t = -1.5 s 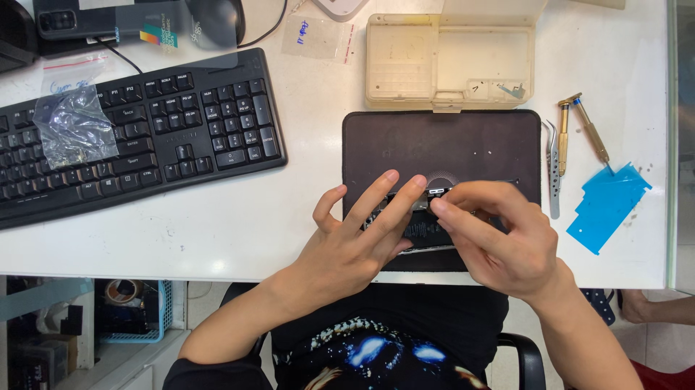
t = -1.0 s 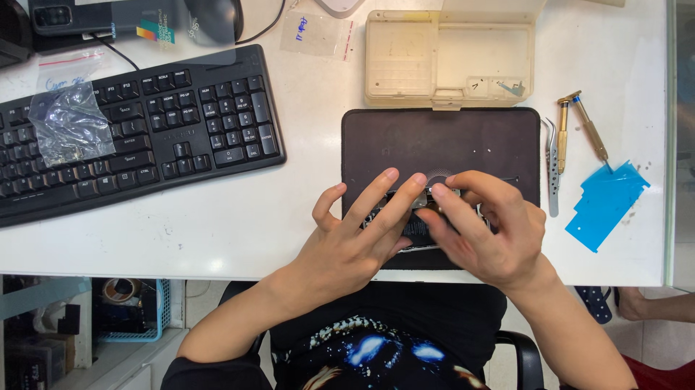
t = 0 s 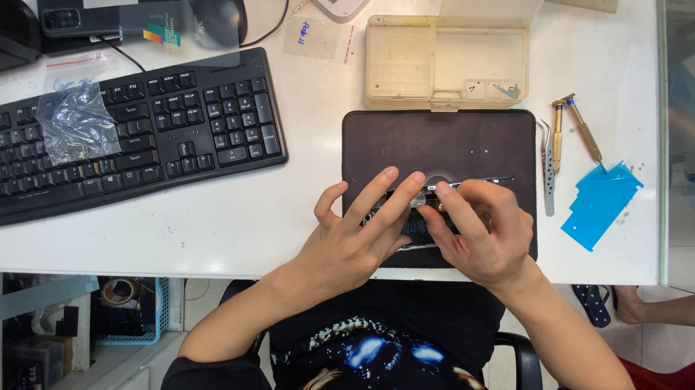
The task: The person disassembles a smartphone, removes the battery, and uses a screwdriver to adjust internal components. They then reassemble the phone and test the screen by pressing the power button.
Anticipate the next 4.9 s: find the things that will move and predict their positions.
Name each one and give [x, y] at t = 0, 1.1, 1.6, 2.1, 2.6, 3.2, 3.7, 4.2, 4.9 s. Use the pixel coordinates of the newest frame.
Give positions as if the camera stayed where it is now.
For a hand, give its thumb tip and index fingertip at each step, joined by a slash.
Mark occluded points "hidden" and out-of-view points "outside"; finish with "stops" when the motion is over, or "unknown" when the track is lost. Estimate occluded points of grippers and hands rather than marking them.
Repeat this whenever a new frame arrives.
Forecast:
gold screwdriver with red band: [454, 204] [456, 222] [457, 221] [572, 210] [568, 206] [572, 210] [464, 204] [447, 201] [437, 203]
opened smartphone: [421, 218] [424, 215] [424, 215] [430, 214] [440, 214] [437, 213] [426, 217] [420, 216] [417, 217]
left hand: [409, 243]/[404, 198] [416, 248]/[407, 210] [415, 248]/[404, 209] [411, 266]/[419, 205] [418, 258]/[400, 200] [417, 256]/[408, 197] [410, 253]/[399, 208] [410, 254]/[391, 218] [410, 254]/[392, 211]
right hand: [421, 203]/[438, 183] [446, 224]/[491, 177] [447, 223]/[491, 177] [580, 207]/[633, 175] [566, 205]/[620, 176] [569, 209]/[628, 181] [454, 208]/[491, 182] [438, 204]/[466, 179] [426, 219]/[434, 199]

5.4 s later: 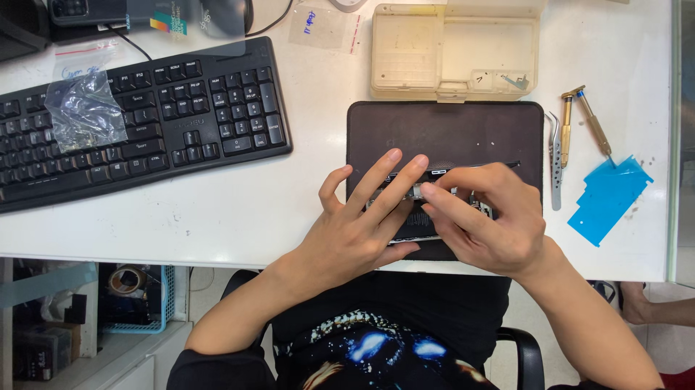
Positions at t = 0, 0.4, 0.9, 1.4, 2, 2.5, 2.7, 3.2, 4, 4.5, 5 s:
gold screwdriver with red band: [443, 195] [442, 196] [524, 147] [604, 100] [581, 114] [588, 118] [677, 178] [479, 214] stops
opened smartphone: [422, 211] [420, 210] [417, 210] [441, 204] [444, 207] [447, 209] [446, 209] [442, 204] stops
left hand: [415, 250]/[404, 201] [413, 248]/[399, 209] [416, 246]/[402, 206] [422, 253]/[427, 205] [423, 264]/[418, 205] [426, 258]/[420, 201] [421, 245]/[417, 207] [423, 234]/[406, 219] [421, 230]/[398, 228] stops
right hand: [428, 198]/[423, 185] [410, 189]/[432, 177] [417, 192]/[429, 178] [607, 93]/[666, 51] [567, 119]/[624, 62] [582, 119]/[643, 71] [640, 169]/outside [460, 210]/[525, 173] stops

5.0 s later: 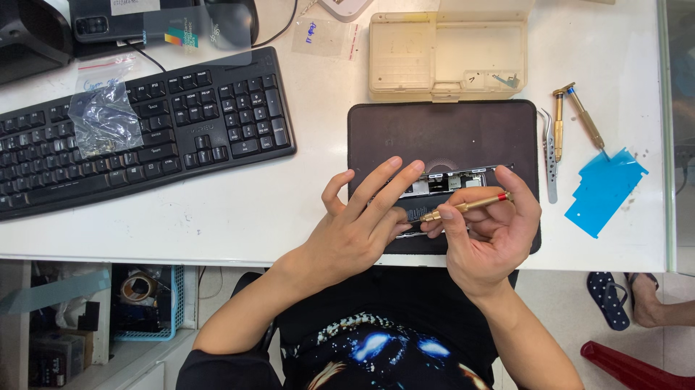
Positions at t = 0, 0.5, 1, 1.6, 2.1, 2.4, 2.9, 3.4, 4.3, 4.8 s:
gold screwdriver with red band: [465, 207] [471, 187] [452, 181] [449, 180] [440, 175] [442, 171] [445, 172] [447, 171] [465, 209] [460, 207]
left hand: [409, 227]/[390, 224] [406, 223]/[388, 221] [404, 221]/[387, 215] stops
right hand: [444, 206]/[501, 167] [457, 188]/[498, 160] [436, 179]/[464, 157] [433, 181]/[455, 157] [442, 174]/[432, 147] [433, 174]/[440, 143] [423, 171]/[439, 143] [428, 166]/[439, 142] [452, 211]/[509, 172] [449, 208]/[503, 169]

